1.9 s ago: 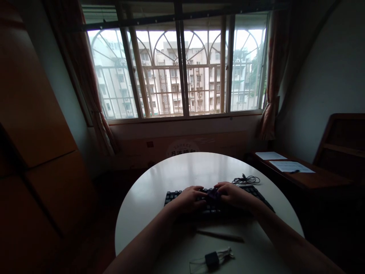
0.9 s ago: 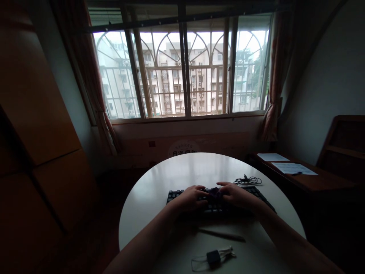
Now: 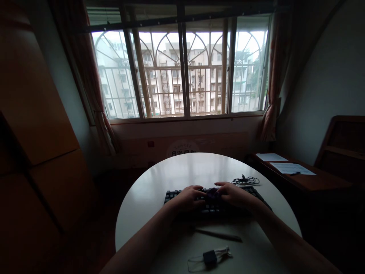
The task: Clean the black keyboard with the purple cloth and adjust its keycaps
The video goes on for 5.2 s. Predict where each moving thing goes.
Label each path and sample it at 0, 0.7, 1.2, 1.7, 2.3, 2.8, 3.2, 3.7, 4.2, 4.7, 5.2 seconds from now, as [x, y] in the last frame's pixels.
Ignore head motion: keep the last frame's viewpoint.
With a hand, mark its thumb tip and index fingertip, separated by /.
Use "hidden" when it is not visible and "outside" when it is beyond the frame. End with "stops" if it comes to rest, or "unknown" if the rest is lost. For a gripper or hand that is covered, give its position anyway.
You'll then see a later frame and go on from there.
purple cloth: [212, 193] [211, 192] [212, 192] [212, 194] [212, 193] [214, 192] [215, 192] [221, 189] [239, 182] [218, 194] [218, 193]
left hand: [204, 204]/[209, 196] [204, 205]/[209, 197] [204, 204]/[209, 196] [204, 205]/[208, 197] [204, 204]/[209, 196] [206, 206]/[211, 195] [210, 208]/[213, 200] [211, 208]/[215, 198] [212, 203]/[215, 197] stops
right hand: [221, 197]/[215, 198] [220, 198]/[214, 197] [221, 197]/[215, 198] [221, 198]/[215, 198] [220, 197]/[216, 200] [219, 195]/[216, 199] [218, 193]/[215, 198] [224, 188]/[222, 189] [242, 166]/[240, 169] [221, 196]/[224, 201] [222, 196]/[224, 200]

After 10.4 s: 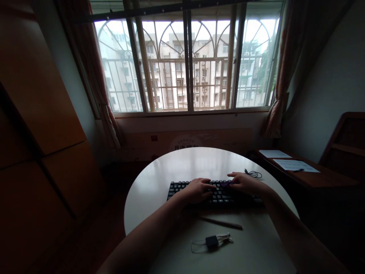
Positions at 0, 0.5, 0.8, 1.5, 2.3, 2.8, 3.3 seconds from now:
purple cloth: [226, 184] [225, 184] [223, 184] [225, 184] [226, 183] [235, 176] [275, 166]
right hand: [229, 187]/[232, 191] [227, 187]/[229, 192] [227, 188]/[229, 192] [228, 186]/[231, 192] [229, 187]/[233, 191] [235, 167]/[234, 169] [268, 155]/[266, 158]

